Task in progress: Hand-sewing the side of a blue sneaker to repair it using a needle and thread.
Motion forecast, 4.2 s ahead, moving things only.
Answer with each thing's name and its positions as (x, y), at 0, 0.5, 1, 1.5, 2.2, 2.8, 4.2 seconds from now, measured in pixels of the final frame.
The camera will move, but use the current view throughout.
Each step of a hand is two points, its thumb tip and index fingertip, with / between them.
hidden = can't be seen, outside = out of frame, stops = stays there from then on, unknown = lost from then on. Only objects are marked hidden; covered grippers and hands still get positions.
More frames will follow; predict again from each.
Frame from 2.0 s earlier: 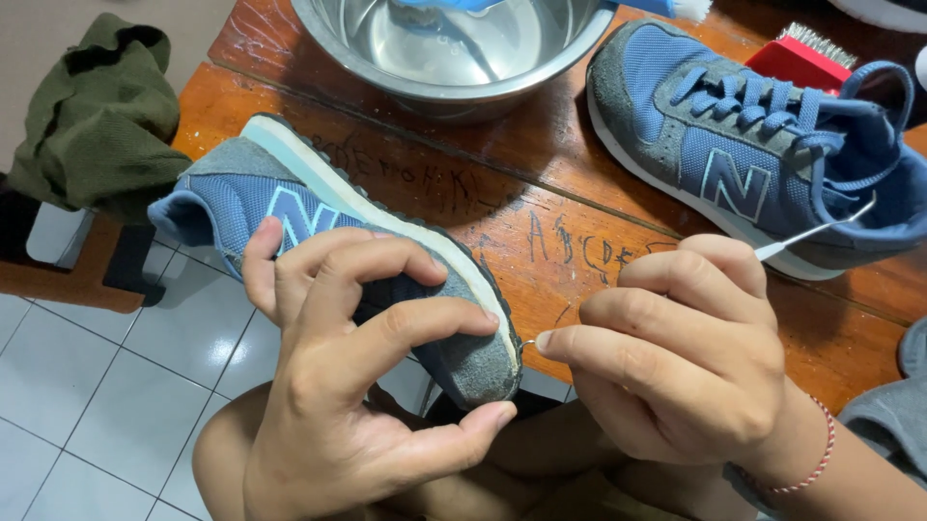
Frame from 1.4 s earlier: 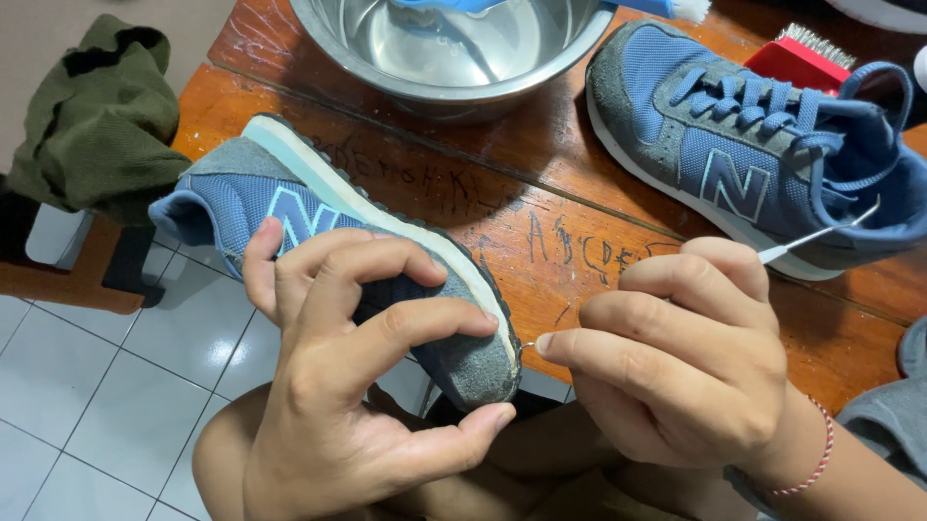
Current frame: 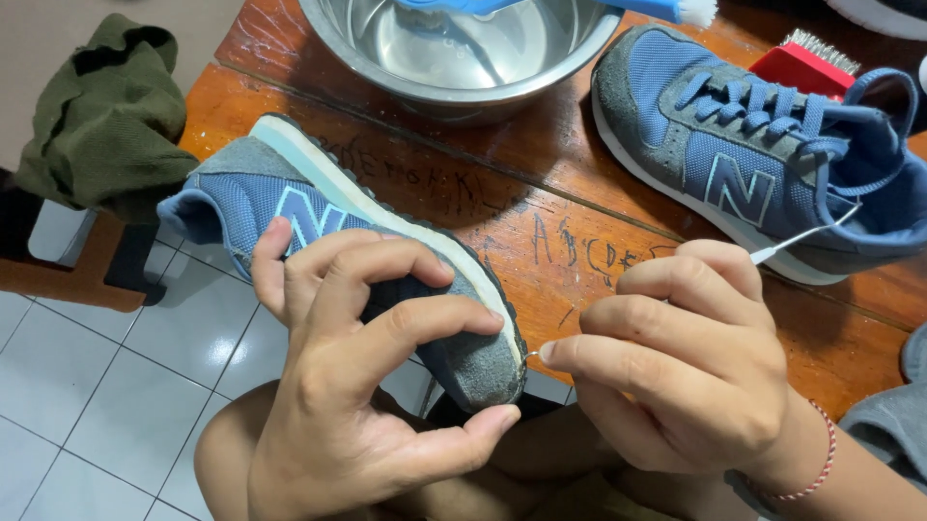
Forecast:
blue and grey sneaker: (348, 242) (349, 242) (349, 242) (345, 246) (396, 273) (404, 262) (435, 265)
thin metal hooked needle tool: (691, 284) (701, 284) (698, 285) (684, 296) (689, 257) (663, 167) (621, 198)
left hand: (524, 416)/(494, 337) (523, 416)/(494, 337) (522, 418)/(493, 338) (516, 427)/(455, 280) (522, 499)/(482, 312) (500, 506)/(470, 345) (548, 492)/(498, 347)
right hand: (588, 345)/(553, 354) (587, 337)/(553, 337) (582, 342)/(551, 339) (577, 361)/(546, 364) (597, 284)/(584, 290) (546, 315)/(558, 312) (559, 298)/(557, 310)

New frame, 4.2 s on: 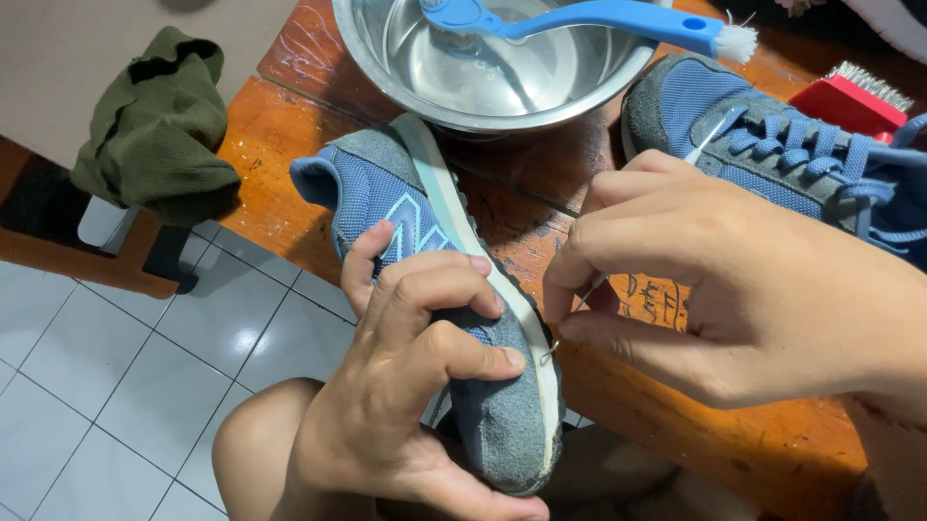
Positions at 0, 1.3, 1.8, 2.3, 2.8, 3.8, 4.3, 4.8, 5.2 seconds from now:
blue and grey sneaker: (449, 282) (448, 281) (449, 282) (449, 282) (439, 298) (414, 307) (408, 319) stops
thin metal hooked needle tool: (640, 229) (641, 235) (642, 233) (640, 241) (731, 162) (700, 185) (666, 210) (647, 221) (643, 225)
left hand: outside/(505, 370) outside/(506, 367) outside/(503, 367) outside/(506, 367) (473, 385)/(440, 342) (380, 264)/(301, 211) (388, 317)/(282, 283) (386, 317)/(283, 291) (388, 316)/(286, 293)
right hand: (571, 325)/(568, 338) (571, 359)/(562, 379) (573, 355)/(575, 374) (574, 373)/(577, 387) (595, 231)/(585, 233) (580, 259)/(573, 254) (573, 276)/(547, 271) (543, 297)/(523, 282) (549, 295)/(526, 282)

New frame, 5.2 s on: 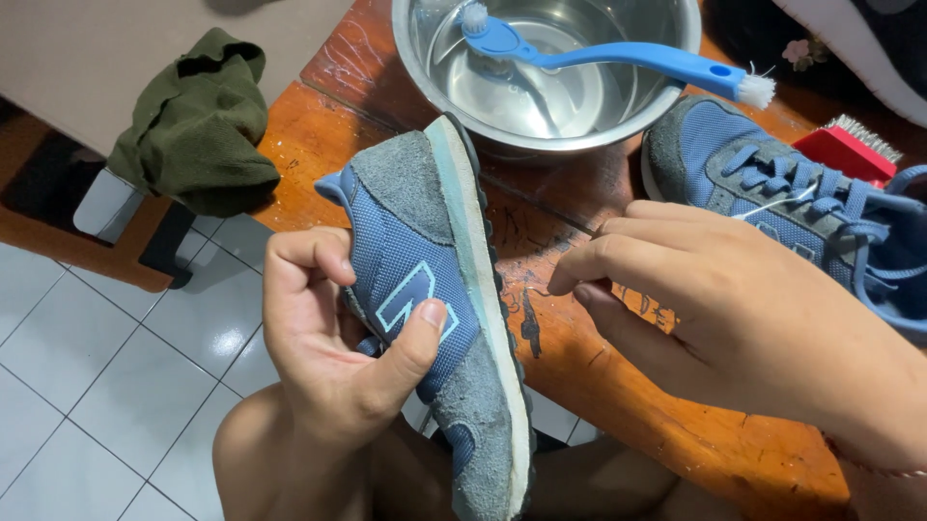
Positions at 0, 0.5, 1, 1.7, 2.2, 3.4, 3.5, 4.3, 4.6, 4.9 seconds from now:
blue and grey sneaker: (446, 314) (450, 328) (491, 369) (508, 395) (398, 410) (454, 352) stops
thin metal hooked needle tool: (674, 240) (621, 321) (675, 218) (700, 258) (603, 374) (673, 331) stops
left hand: (435, 308)/(341, 280) (453, 320)/(370, 331) (520, 426)/(411, 449) (519, 497)/(414, 498) (471, 436)/(397, 386) (520, 353)/(450, 381) (523, 353)/(446, 386) (522, 354)/(451, 382) (522, 353)/(451, 381) (519, 349)/(452, 374)
right hand: (581, 300)/(561, 287) (537, 423)/(550, 402) (584, 306)/(659, 268) (608, 396)/(682, 307) (474, 467)/(578, 423) (575, 361)/(584, 348) stops

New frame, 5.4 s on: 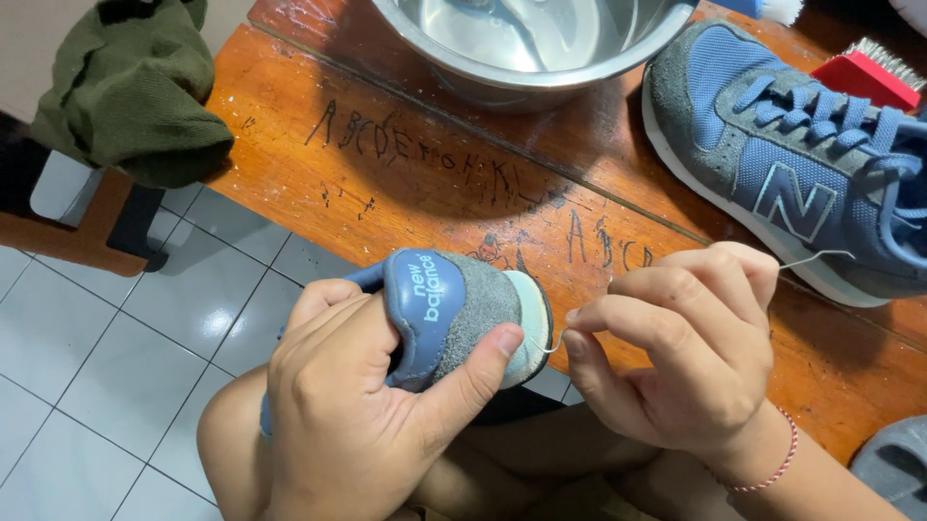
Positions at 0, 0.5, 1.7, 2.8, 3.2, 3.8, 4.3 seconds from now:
blue and grey sneaker: (435, 333) (437, 334) (360, 329) (406, 306) (406, 313) (417, 307) (436, 292)
thin metal hooked needle tool: (690, 294) (684, 294) (753, 276) (729, 282) (665, 295) (661, 287) (660, 281)
left hand: (510, 330)/(437, 357) (514, 331)/(433, 370) (505, 510)/(398, 492) (461, 515)/(425, 488) (463, 520)/(420, 492) outside/(430, 455) (453, 371)/(362, 265)
right hand: (571, 330)/(586, 318) (569, 327)/(577, 322) (659, 284)/(662, 281) (625, 309)/(635, 298) (538, 398)/(561, 345) (556, 376)/(565, 333) (567, 368)/(568, 325)

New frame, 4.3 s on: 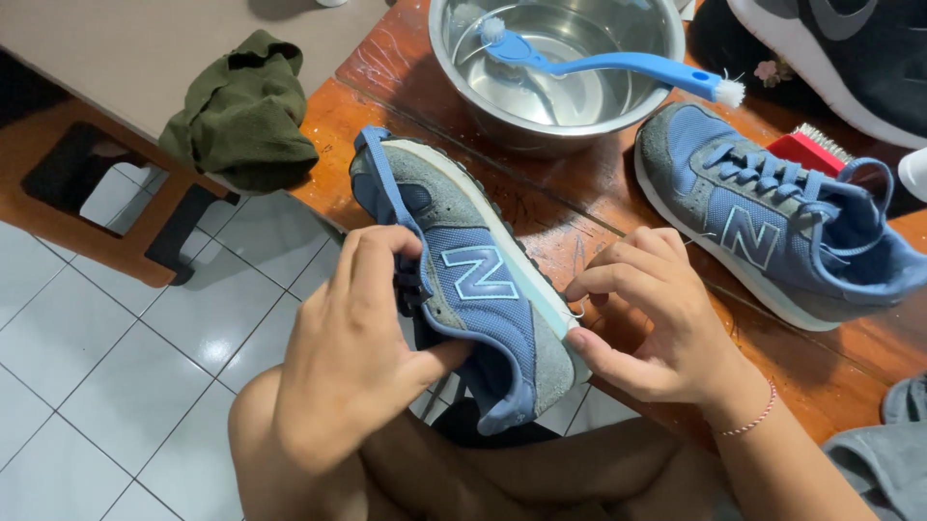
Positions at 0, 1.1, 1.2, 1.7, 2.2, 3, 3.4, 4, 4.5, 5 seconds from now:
blue and grey sneaker: (471, 275) (501, 325) (504, 324) (521, 331) (535, 342) (545, 367) (528, 345) (523, 348) (528, 333) (528, 332)
thin metal hooked needle tool: (640, 272) (715, 262) (716, 261) (714, 259) (705, 253) (675, 278) (655, 284) (744, 247) (722, 290) (740, 298)
left hand: (477, 344)/(415, 253) (477, 312)/(485, 273) (479, 313)/(492, 275) (488, 320)/(506, 283) (506, 333)/(521, 294) (475, 447)/(516, 299) (568, 321)/(505, 192) (554, 274)/(513, 189) stops
right hand: (569, 336)/(571, 307) (690, 285)/(633, 276) (684, 280)/(635, 277) (690, 275)/(636, 272) (650, 279)/(648, 244) (609, 318)/(609, 299) (583, 317)/(590, 314) (672, 262)/(664, 260) (653, 300)/(614, 314) (649, 312)/(603, 318)

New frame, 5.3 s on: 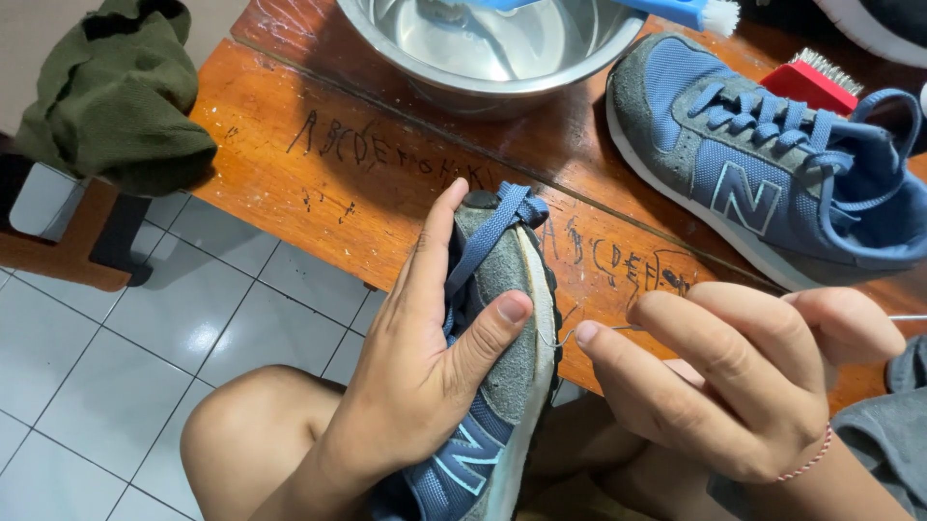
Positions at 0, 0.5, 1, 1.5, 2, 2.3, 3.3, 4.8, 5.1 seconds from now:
thin metal hooked needle tool: (753, 323) (752, 323) (753, 331) (775, 331) (757, 335) (781, 325) (761, 327) (758, 326) (767, 328)
right hand: (649, 350)/(576, 342) (644, 348)/(579, 336) (640, 380)/(573, 339) (649, 352)/(588, 334) (636, 359)/(576, 334) (649, 329)/(595, 325) (642, 338)/(578, 330) (634, 338)/(582, 330) (628, 334)/(585, 328)

